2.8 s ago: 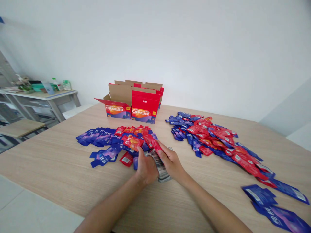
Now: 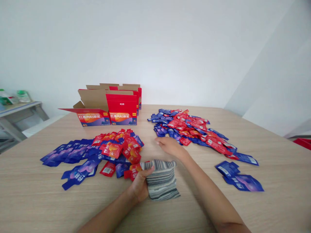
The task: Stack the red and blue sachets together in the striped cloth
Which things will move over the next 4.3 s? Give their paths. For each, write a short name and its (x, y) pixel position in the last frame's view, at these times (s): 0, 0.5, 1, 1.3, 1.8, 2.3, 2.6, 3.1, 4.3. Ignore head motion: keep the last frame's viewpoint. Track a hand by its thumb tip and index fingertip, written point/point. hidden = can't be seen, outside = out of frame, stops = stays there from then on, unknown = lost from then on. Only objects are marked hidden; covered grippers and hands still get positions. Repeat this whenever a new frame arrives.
striped cloth: (161, 179) (162, 177) (165, 168) (160, 164) (148, 159) (152, 161) (144, 157) (149, 161) (142, 149)
red sachet: (184, 141) (179, 138) (175, 135) (162, 160) (149, 149) (152, 140) (149, 146) (146, 141) (140, 149)
left hand: (155, 167)/(161, 166) (153, 161)/(159, 164) (155, 153)/(163, 153) (150, 146)/(157, 148) (151, 148)/(150, 143) (135, 143)/(151, 139) (122, 145)/(145, 136) (128, 144)/(150, 136) (123, 147)/(144, 137)

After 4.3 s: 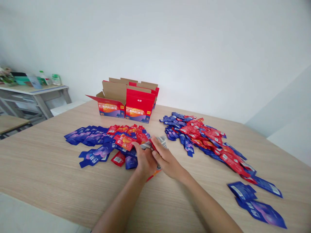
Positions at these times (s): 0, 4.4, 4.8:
striped cloth: (155, 146) hidden (166, 163)
red sachet: (153, 146) (164, 147) (169, 140)
right hand: (153, 152)/(151, 136) (162, 140)/(161, 136) (165, 139)/(166, 131)

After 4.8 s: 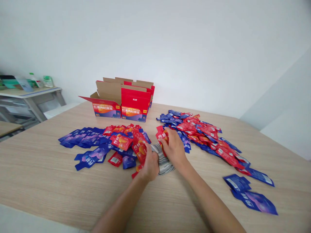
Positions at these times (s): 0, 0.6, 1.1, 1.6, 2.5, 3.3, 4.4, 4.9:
striped cloth: (163, 161) (161, 161) (159, 153) (163, 154) (173, 171) (158, 159) (156, 143) (164, 145)
red sachet: (162, 138) (158, 141) (146, 138) (139, 146) (139, 146) (139, 146) hidden hidden
red sachet: hidden hidden hidden (193, 137) (168, 153) (156, 138) (150, 152) (150, 147)
left hand: (147, 141)/(163, 140) (155, 142)/(162, 143) (151, 142)/(153, 141) (153, 142)/(158, 142) (159, 145)/(170, 145) (141, 140)/(158, 137) (132, 142)/(152, 137) (136, 142)/(157, 138)
right hand: (161, 138)/(162, 129) (159, 142)/(156, 141) (171, 130)/(170, 126) (191, 141)/(191, 136) (167, 132)/(166, 131) (154, 143)/(150, 134) (146, 158)/(142, 142) (150, 155)/(144, 143)

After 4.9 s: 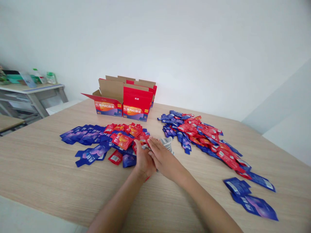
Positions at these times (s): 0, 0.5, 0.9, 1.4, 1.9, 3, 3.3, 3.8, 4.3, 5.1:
striped cloth: (165, 145) (155, 147) (151, 152) (163, 167) (150, 141) (168, 165) (170, 152) (154, 144) (172, 161) (159, 162)
red sachet: (151, 146) (157, 152) (159, 150) (158, 135) (153, 148) (158, 131) (156, 140) (140, 137) (140, 147) (140, 147)
blue sachet: (186, 144) (186, 144) (186, 144) (186, 144) (186, 144) (186, 144) (186, 144) (183, 137) (182, 139) (158, 145)
left hand: (137, 140)/(158, 138) (135, 135)/(152, 132) (136, 137)/(157, 133) (147, 141)/(165, 139) (129, 135)/(150, 131) (145, 142)/(161, 138) (153, 142)/(160, 137) (132, 134)/(146, 131) (151, 141)/(170, 145) (146, 138)/(161, 138)
right hand: (150, 154)/(144, 142) (170, 163)/(153, 153) (160, 143)/(154, 140) (160, 141)/(156, 133) (148, 157)/(146, 142) (150, 148)/(152, 133) (152, 164)/(151, 132) (174, 141)/(179, 136) (178, 146)/(180, 145) (160, 151)/(163, 146)

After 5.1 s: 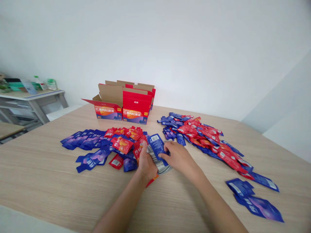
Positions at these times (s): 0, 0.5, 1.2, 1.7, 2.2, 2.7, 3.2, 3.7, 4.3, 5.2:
striped cloth: (159, 164) (165, 167) (164, 167) (173, 171) (166, 148) (174, 173) (169, 174) (169, 166) (168, 169) (165, 154)
blue sachet: (158, 148) (163, 140) (156, 143) (172, 154) (157, 175) (165, 168) (158, 169) (168, 148) (158, 153) (150, 144)
left hand: (146, 141)/(161, 140) (149, 144)/(168, 143) (144, 143)/(161, 140) (152, 144)/(175, 145) (140, 145)/(159, 140) (148, 143)/(168, 147) (146, 146)/(160, 149) (147, 143)/(165, 143) (145, 144)/(163, 143) (139, 143)/(159, 139)
right hand: (160, 153)/(163, 148) (159, 142)/(157, 135) (152, 151)/(150, 139) (167, 135)/(174, 135) (150, 154)/(149, 146) (154, 152)/(153, 146) (164, 150)/(160, 151) (173, 132)/(175, 139) (159, 141)/(167, 143) (148, 165)/(145, 144)

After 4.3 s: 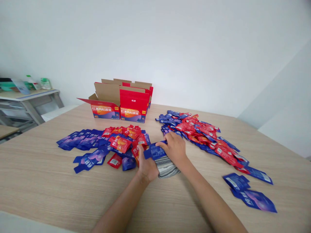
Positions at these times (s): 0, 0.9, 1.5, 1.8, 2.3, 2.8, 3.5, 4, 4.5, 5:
striped cloth: (167, 167) (163, 152) (162, 157) (161, 161) (160, 165) (154, 159) (163, 166) (156, 141) (167, 168) (153, 154)
blue sachet: (156, 151) (148, 143) (151, 150) (150, 153) (155, 138) (160, 153) (158, 139) (141, 147) (156, 140) (151, 145)
right hand: (157, 140)/(165, 142) (146, 164)/(144, 143) (164, 170)/(149, 155) (151, 166)/(148, 150) (147, 156)/(152, 138) (158, 149)/(151, 144) (159, 140)/(157, 132) (143, 163)/(141, 141) (156, 145)/(153, 135) (154, 146)/(147, 141)

